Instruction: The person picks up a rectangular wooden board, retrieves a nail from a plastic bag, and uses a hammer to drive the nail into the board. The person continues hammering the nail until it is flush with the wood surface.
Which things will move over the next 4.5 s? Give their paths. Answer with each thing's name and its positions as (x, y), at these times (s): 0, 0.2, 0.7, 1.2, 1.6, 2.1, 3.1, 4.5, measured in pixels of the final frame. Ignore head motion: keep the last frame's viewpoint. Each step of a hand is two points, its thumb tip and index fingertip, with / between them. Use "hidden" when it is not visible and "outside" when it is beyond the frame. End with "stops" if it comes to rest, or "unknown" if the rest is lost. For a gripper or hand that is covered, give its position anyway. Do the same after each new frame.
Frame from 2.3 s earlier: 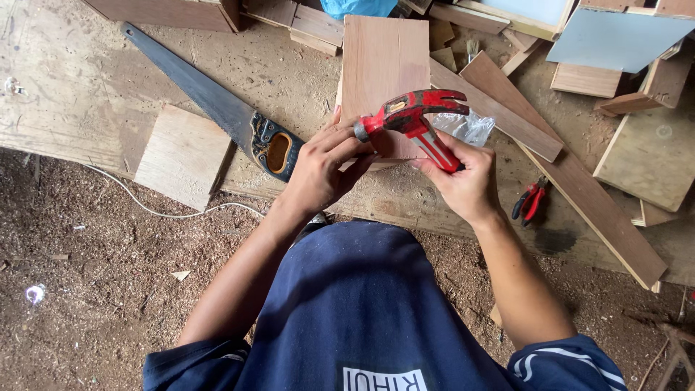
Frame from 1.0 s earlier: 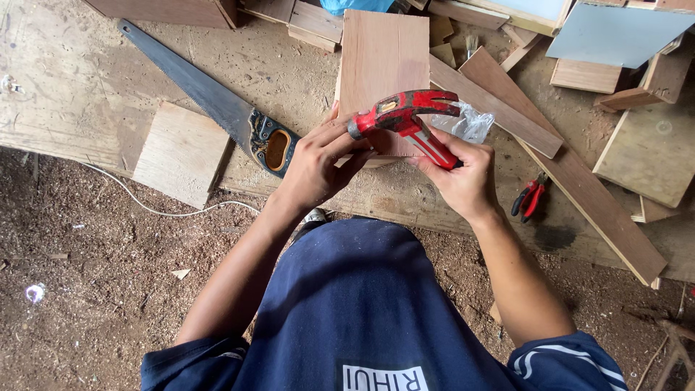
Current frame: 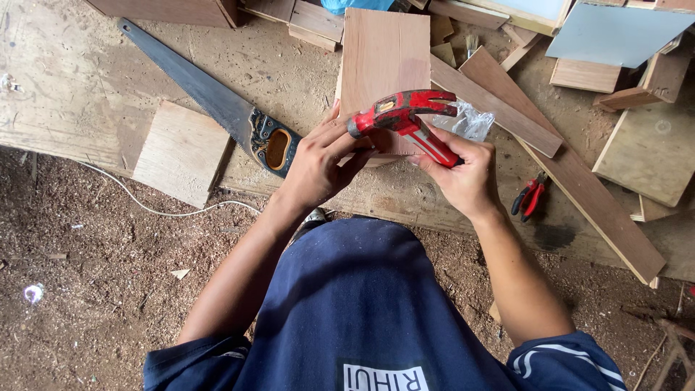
red claw hammer: (412, 125) (412, 124) (476, 86) (469, 135) (446, 167) (457, 152) (467, 154) (424, 120)
left hand: (368, 152)/(366, 140) (368, 153)/(369, 136) (372, 153)/(371, 143) (371, 153)/(371, 145) (372, 157)/(373, 143) (371, 156)/(372, 144) (368, 165)/(364, 113) (367, 158)/(357, 109)
right hand: (414, 157)/(425, 123) (415, 157)/(424, 124) (476, 153)/(476, 135) (495, 167)/(506, 157) (473, 181)/(483, 168) (478, 179)/(491, 164) (486, 178)/(495, 161) (421, 153)/(437, 146)

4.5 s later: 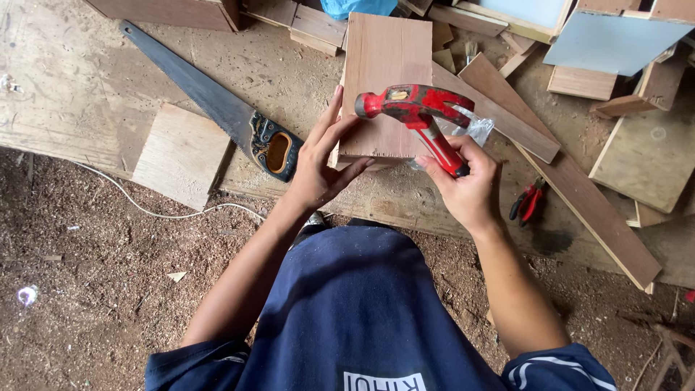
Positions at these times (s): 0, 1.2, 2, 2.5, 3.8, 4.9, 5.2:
red claw hammer: (425, 124) (426, 119) (431, 116) (435, 120) (427, 116) (469, 120) (465, 151)
left hand: (367, 161)/(358, 112) (367, 160)/(357, 112) (364, 159)/(347, 107) (365, 158)/(353, 105) (365, 159)/(355, 111) (376, 162)/(358, 113) (356, 149)/(358, 117)
right hand: (421, 157)/(437, 150) (422, 160)/(436, 154) (425, 159)/(439, 152) (428, 161)/(441, 157) (425, 158)/(440, 154) (491, 171)/(500, 152) (501, 189)/(509, 168)

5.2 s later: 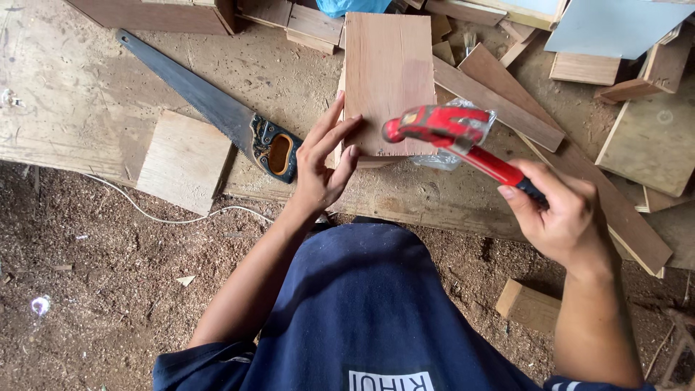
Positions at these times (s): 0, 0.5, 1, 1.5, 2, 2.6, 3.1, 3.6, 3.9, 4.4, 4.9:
red claw hammer: (465, 147) (457, 159) (462, 156) (445, 163) (442, 160) (439, 170) (452, 175) (473, 160) (430, 181) (432, 182) (457, 156)
left hand: (355, 149)/(355, 117) (353, 150)/(355, 118) (361, 114)/(353, 115) (383, 107)/(382, 87) (380, 112)/(394, 100) (374, 112)/(391, 100) (376, 109)/(393, 99) (377, 112)/(391, 98) (377, 111)/(391, 99) (379, 111)/(390, 99) (380, 110)/(393, 93)
right hand: (503, 184)/(510, 163) (507, 192)/(515, 165) (507, 190)/(519, 165) (497, 193)/(502, 173) (497, 190)/(500, 170) (503, 198)/(502, 178) (510, 202)/(510, 185) (524, 199)/(531, 176) (491, 203)/(494, 183) (488, 215)/(493, 193) (498, 196)/(508, 172)

